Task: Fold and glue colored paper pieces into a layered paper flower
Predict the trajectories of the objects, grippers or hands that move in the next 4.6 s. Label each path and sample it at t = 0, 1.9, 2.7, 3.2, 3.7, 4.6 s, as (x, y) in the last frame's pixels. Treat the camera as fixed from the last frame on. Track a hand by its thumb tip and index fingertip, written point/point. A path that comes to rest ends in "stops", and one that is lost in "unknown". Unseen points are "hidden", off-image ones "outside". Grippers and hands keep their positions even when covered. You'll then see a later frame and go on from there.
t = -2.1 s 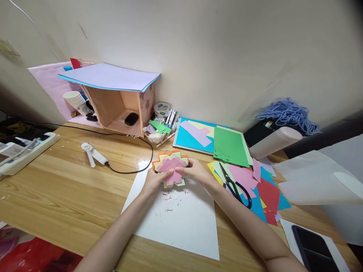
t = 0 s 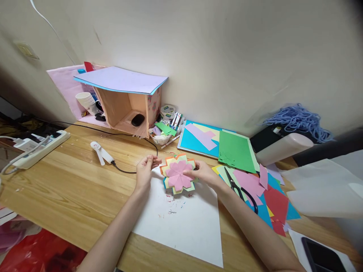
layered multicolor paper flower: (178, 175) (173, 167) (147, 176) (66, 192) (76, 177) (95, 166)
white hot glue gun: (102, 152) (102, 152) (102, 152) (95, 156) (111, 147) (106, 164)
left hand: (154, 154)/(156, 158) (171, 162)/(172, 162) (144, 174)/(145, 173) (52, 189)/(63, 190) (60, 173)/(74, 172) (85, 163)/(92, 163)

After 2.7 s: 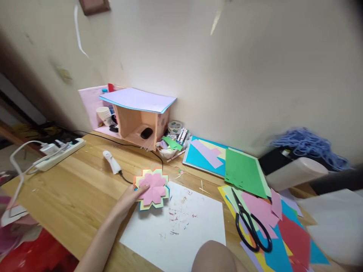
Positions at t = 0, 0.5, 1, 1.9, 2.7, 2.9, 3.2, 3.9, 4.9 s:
layered multicolor paper flower: (152, 189) (77, 196) (88, 182) (105, 174) (105, 175) (105, 175) (104, 175) (88, 173) (93, 174)
white hot glue gun: (112, 162) (106, 164) (120, 157) (115, 173) (117, 173) (117, 173) (115, 175) (126, 170) (110, 176)
left hand: (150, 186)/(151, 186) (67, 192)/(74, 194) (76, 177)/(86, 177) (97, 170)/(102, 171) (97, 170)/(102, 172) (97, 169)/(102, 172) (97, 170)/(101, 172) (75, 174)/(82, 174) (81, 173)/(88, 173)

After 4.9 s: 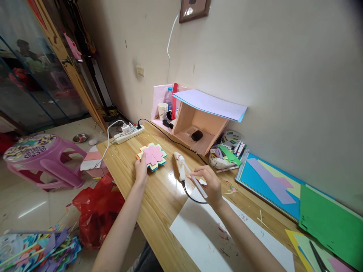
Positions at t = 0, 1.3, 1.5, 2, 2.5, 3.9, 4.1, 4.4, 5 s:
layered multicolor paper flower: (152, 156) (159, 158) (159, 158) (158, 157) (158, 157) (159, 158) (158, 158) (140, 167) (184, 193)
white hot glue gun: (180, 165) (177, 160) (177, 161) (177, 161) (176, 162) (178, 162) (181, 161) (178, 148) (168, 145)
left hand: (145, 153)/(147, 154) (153, 153)/(156, 155) (153, 153)/(156, 154) (152, 153)/(155, 155) (152, 152)/(154, 155) (154, 153)/(156, 156) (152, 153)/(154, 156) (133, 163)/(137, 164) (180, 183)/(181, 182)
right hand: (191, 176)/(193, 176) (176, 170)/(173, 171) (176, 170)/(173, 171) (175, 171)/(174, 173) (176, 172)/(177, 177) (177, 170)/(179, 177) (178, 171)/(180, 175) (175, 156)/(174, 158) (187, 165)/(187, 159)

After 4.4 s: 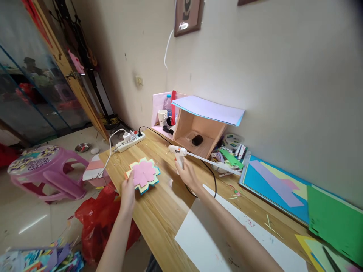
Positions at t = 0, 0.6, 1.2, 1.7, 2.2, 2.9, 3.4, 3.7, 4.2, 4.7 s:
layered multicolor paper flower: (143, 175) (188, 200) (256, 210) (253, 210) (253, 212) (259, 221) (257, 222) (257, 222) (257, 221) (257, 215)
small green paper flower cutout: hidden hidden (334, 227) (328, 220) (305, 231) (269, 226) (263, 225) (261, 223) (261, 223) (258, 216)
white hot glue gun: (179, 154) (168, 151) stops
left hand: (136, 171)/(140, 171) (184, 190)/(185, 188) (247, 200)/(247, 199) (244, 200)/(246, 201) (245, 201)/(247, 203) (252, 207)/(255, 214) (253, 208)/(257, 214) (255, 210)/(256, 215) (262, 221)/(253, 213) (259, 214)/(250, 207)
right hand: (177, 162)/(176, 164) (189, 171)/(189, 165) (330, 233)/(339, 225) (344, 217)/(330, 221) (311, 219)/(303, 218) (271, 217)/(266, 215) (264, 212)/(262, 213) (262, 212)/(261, 212) (264, 212)/(264, 210) unknown

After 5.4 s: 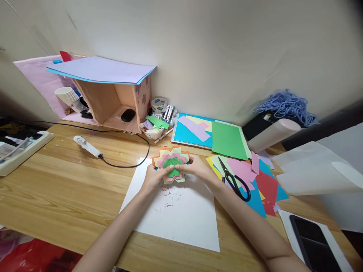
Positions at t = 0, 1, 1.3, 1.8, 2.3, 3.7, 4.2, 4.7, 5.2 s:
layered multicolor paper flower: (171, 165) (170, 168) (171, 169) (170, 171) (170, 180) stops
small green paper flower cutout: (172, 167) (171, 166) (173, 168) (171, 171) (170, 179) (170, 176) (169, 177) (169, 177) (173, 170)
left hand: (173, 167)/(172, 161) (170, 165)/(170, 163) (172, 166)/(171, 165) (169, 164)/(169, 163) (171, 171)/(167, 163) (166, 164)/(163, 156) (157, 157)/(158, 154) (159, 161)/(156, 156) (158, 160)/(160, 159)
right hand: (176, 167)/(176, 164) (174, 167)/(174, 163) (173, 172)/(172, 168) (170, 174)/(172, 170) (171, 181)/(171, 175) stops

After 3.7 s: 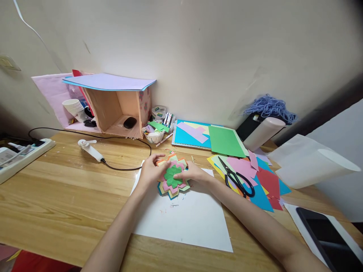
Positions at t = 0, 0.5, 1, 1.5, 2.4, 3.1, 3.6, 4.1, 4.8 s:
layered multicolor paper flower: (172, 176) (172, 177) (172, 175) (173, 175) (179, 159) (178, 158) (219, 132) (223, 134) (221, 135)
small green paper flower cutout: (173, 176) (173, 177) (173, 175) (176, 169) (181, 159) (180, 157) (218, 132) (222, 133) (221, 134)
left hand: (169, 162)/(165, 156) (161, 154)/(161, 154) (163, 158)/(160, 155) (162, 157)/(163, 158) (163, 153)/(166, 163) (161, 155)/(163, 159) (163, 158)/(160, 158) (164, 159)/(159, 160) (123, 161)/(118, 167)

